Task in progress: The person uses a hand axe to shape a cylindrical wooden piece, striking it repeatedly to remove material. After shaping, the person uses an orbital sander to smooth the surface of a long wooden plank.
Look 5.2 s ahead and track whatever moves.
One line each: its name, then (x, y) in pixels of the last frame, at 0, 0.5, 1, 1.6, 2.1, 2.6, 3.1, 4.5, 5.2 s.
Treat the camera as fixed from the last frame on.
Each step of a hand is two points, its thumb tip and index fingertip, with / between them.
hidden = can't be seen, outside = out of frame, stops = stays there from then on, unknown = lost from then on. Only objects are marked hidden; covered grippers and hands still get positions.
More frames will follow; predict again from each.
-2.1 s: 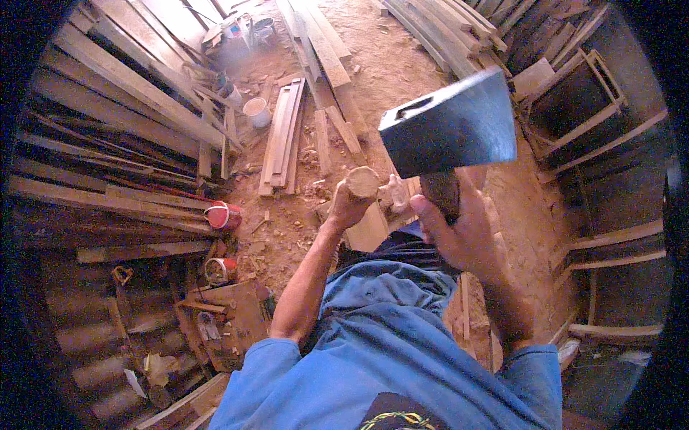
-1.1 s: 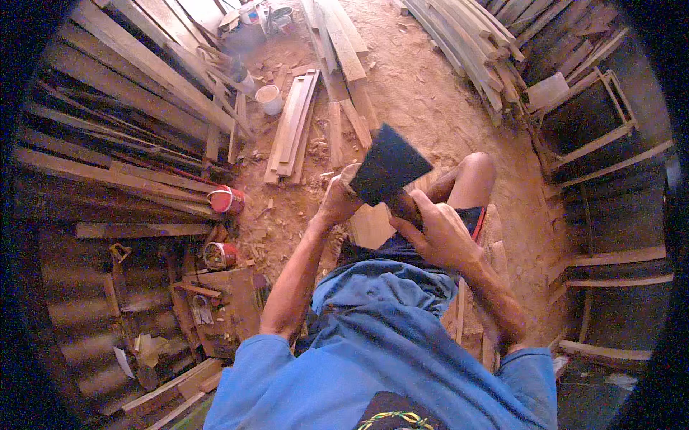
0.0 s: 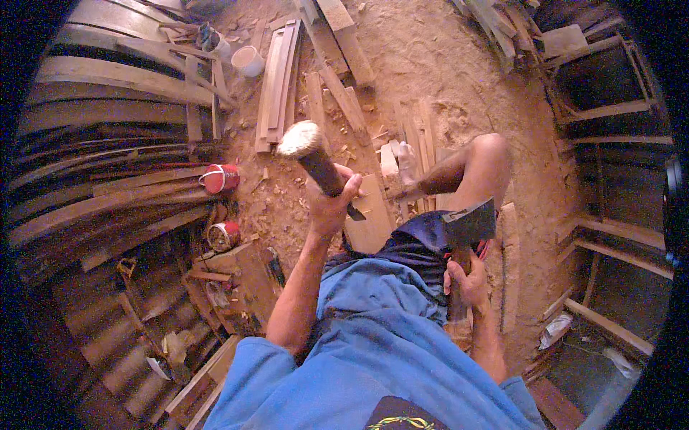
hand axe with wooden handle: (464, 240) (464, 241) (466, 201) (410, 196) (407, 185) (472, 220) (495, 241) (495, 239) (527, 187)
chisel with cylindrical wooden handle: (324, 174) (349, 181) (373, 188) (357, 191) (343, 192) (321, 163) (446, 186) (440, 184) (438, 185)
left hand: (354, 176)/(347, 179) (375, 182)/(368, 190) (393, 198)/(392, 190) (377, 196)/(373, 192) (364, 196)/(354, 202) (344, 173)/(325, 165) (461, 185)/(454, 177) (450, 188)/(444, 177) (447, 188)/(442, 177)
right hand: (448, 262)/(449, 258) (446, 262)/(448, 260) (429, 254)/(446, 224) (425, 241)/(442, 216) (402, 245)/(422, 216) (454, 251)/(462, 236) (477, 251)/(480, 251) (477, 253)/(478, 255) (511, 206)/(515, 202)

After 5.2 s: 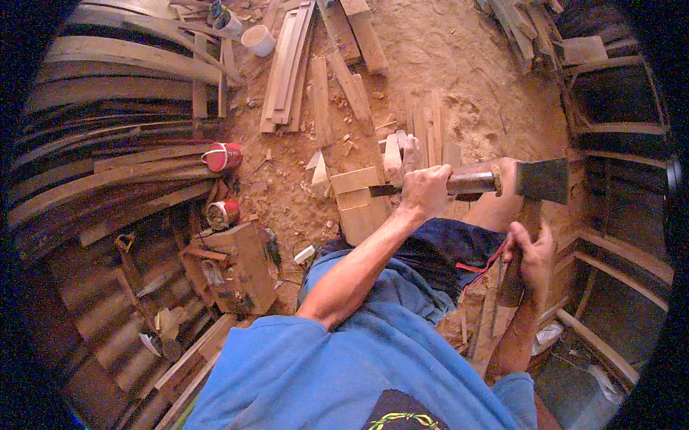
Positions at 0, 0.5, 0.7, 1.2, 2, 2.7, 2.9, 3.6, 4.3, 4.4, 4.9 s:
hand axe with wooden handle: (533, 200) (540, 193) (515, 187) (528, 199) (548, 223) (535, 205) (515, 195) (539, 208) (510, 188) (532, 193) (521, 194)
chisel with cylindrical wooden handle: (441, 185) (438, 183) (435, 184) (443, 187) (441, 196) (440, 193) (436, 192) (437, 193) (432, 191) (433, 193) (429, 197)
left hand: (451, 189)/(446, 177) (448, 184)/(442, 175) (446, 181)/(442, 178) (454, 190)/(450, 181) (451, 199)/(449, 187) (451, 195)/(445, 186) (449, 193)/(443, 185) (447, 198)/(444, 186) (440, 195)/(437, 186) stops
right hand: (514, 218)/(519, 214) (512, 201)/(516, 199) (497, 206)/(504, 204) (509, 216)/(513, 214) (527, 238)/(534, 231) (503, 216)/(509, 215) (495, 214)/(502, 210) (517, 223)/(520, 222) (498, 212)/(503, 206) (505, 209)/(509, 203) (494, 210)/(495, 208)

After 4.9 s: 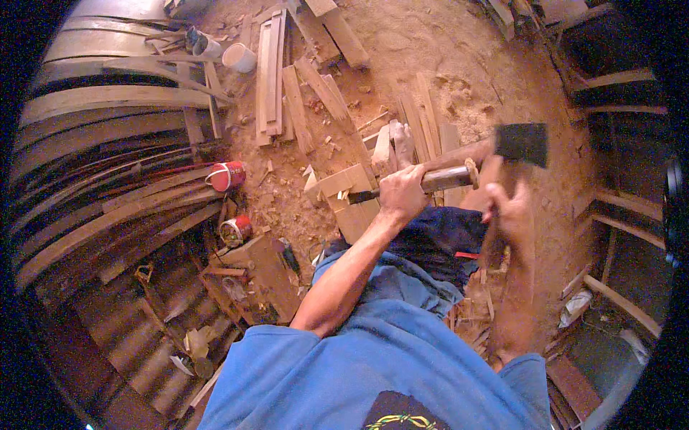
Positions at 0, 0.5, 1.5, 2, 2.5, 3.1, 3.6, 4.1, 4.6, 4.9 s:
hand axe with wooden handle: (514, 167) (544, 180) (522, 174) (488, 167) (482, 173) (518, 172) (483, 172) (482, 173) (497, 175) (499, 175)
chisel with cylindrical wooden handle: (419, 185) (425, 181) (414, 180) (409, 181) (401, 184) (411, 186) (404, 189) (401, 190) (406, 189) (410, 187)
left hand: (427, 185)/(423, 170) (437, 183)/(433, 172) (422, 178)/(418, 170) (419, 180)/(417, 173) (417, 186)/(412, 174) (420, 184)/(422, 169) (417, 189)/(416, 175) (412, 191)/(412, 177) (421, 190)/(420, 174) (421, 189)/(420, 176)
right hand: (486, 189)/(488, 186) (515, 198)/(520, 194) (492, 193)/(497, 188) (473, 194)/(478, 186) (471, 200)/(476, 190) (484, 190)/(491, 185) (469, 200)/(476, 186) (470, 195)/(478, 188) (477, 197)/(484, 190) (484, 199)/(492, 194)

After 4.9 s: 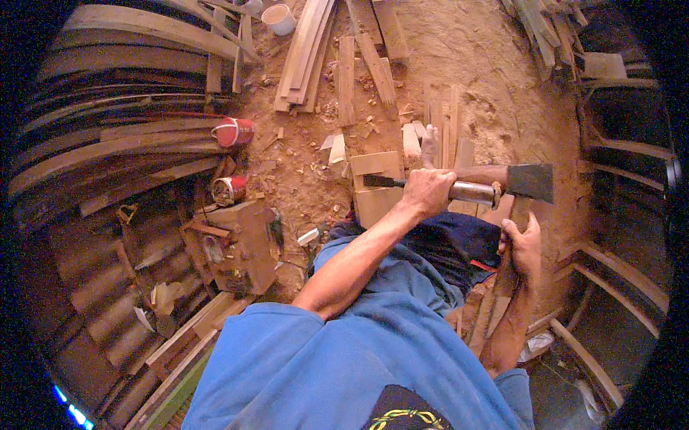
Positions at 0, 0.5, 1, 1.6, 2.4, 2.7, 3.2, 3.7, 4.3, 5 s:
hand axe with wooden handle: (523, 200) (526, 208) (536, 219) (565, 230) (545, 211) (504, 199) (497, 200) (502, 234) (491, 237) (371, 188)
chisel with cylindrical wooden handle: (437, 188) (441, 189) (463, 191) (457, 187) (454, 188) (423, 183) (410, 176) (352, 165) (295, 239) (309, 269)
left hand: (448, 192)/(450, 180) (452, 193)/(451, 183) (470, 196)/(472, 182) (466, 192)/(467, 179) (463, 192)/(466, 181) (438, 186)/(440, 178) (418, 175)/(421, 168) (359, 179)/(348, 171) (309, 241)/(302, 246) (315, 270)/(306, 274)
right hand: (504, 218)/(512, 215) (505, 225)/(515, 215) (513, 234)/(521, 230) (539, 238)/(546, 231) (520, 222)/(524, 222) (489, 220)/(497, 212) (478, 225)/(485, 217) (481, 251)/(487, 246) (460, 261)/(473, 249) (376, 237)/(378, 203)

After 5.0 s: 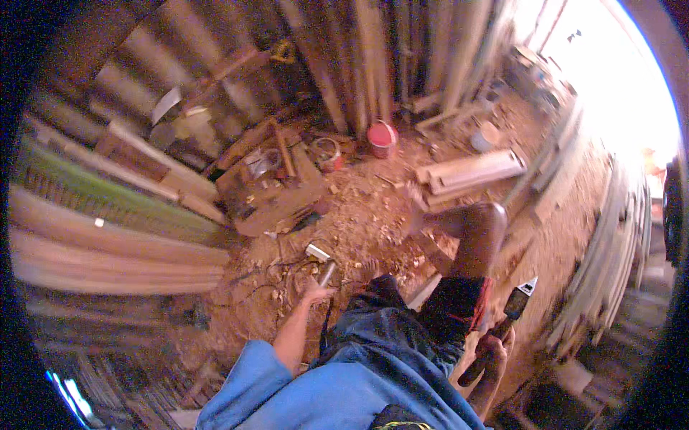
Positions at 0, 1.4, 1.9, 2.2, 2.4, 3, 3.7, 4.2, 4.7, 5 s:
hand axe with wooden handle: (510, 316) hidden hidden hidden (360, 224) (389, 235) (393, 250) stops
chisel with cylindrical wooden handle: (323, 281) (400, 357) (380, 357) (332, 381) (328, 397) (350, 429) outside (364, 410) (364, 398) (364, 397)
left hand: (328, 288)/(314, 279) (392, 340)/(404, 366) (394, 350)/(405, 364) (345, 370)/(355, 380) (329, 388)/(341, 393) (345, 426)/(345, 416) outside (354, 413)/(358, 403) (354, 402)/(359, 390) (355, 400)/(361, 388)
right hand: (490, 337)/(495, 323) (334, 207)/(335, 206) (353, 221)/(355, 219) (364, 221)/(365, 219) (373, 223)/(374, 221) (402, 227)/(403, 226) (403, 247)/(404, 246) stops

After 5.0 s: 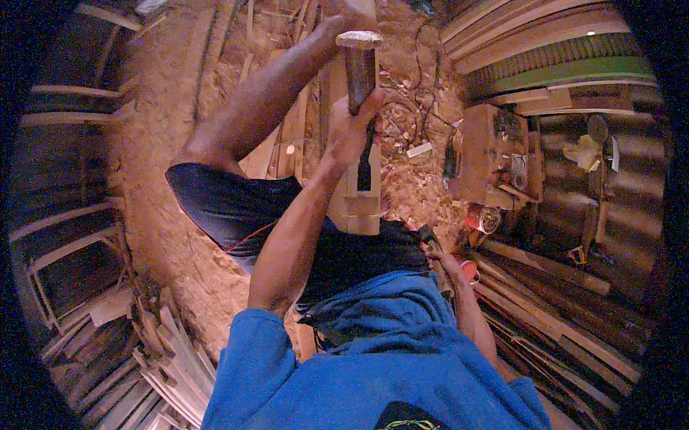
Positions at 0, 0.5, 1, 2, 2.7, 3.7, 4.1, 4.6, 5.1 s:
hand axe with wooden handle: (432, 242) (431, 241) (430, 241) (482, 221) (557, 52) hidden hidden (448, 44) (468, 109)
chisel with cylindrical wooden handle: (363, 105) (361, 104) (362, 107) (377, 117) (383, 110) (381, 118) (380, 123) (375, 125) (376, 153)
left hand: (380, 93)/(376, 112) (382, 91)/(375, 110) (386, 95)/(377, 115) (401, 119)/(388, 125) (403, 115)/(392, 120) (404, 126)/(391, 135) (400, 127)/(392, 136) (395, 134)/(385, 140) (395, 170)/(386, 172)
right hand: (427, 253)/(425, 251) (428, 250)/(425, 254) (427, 251)/(425, 250) (471, 243)/(473, 230) (547, 105)/(552, 96) unknown

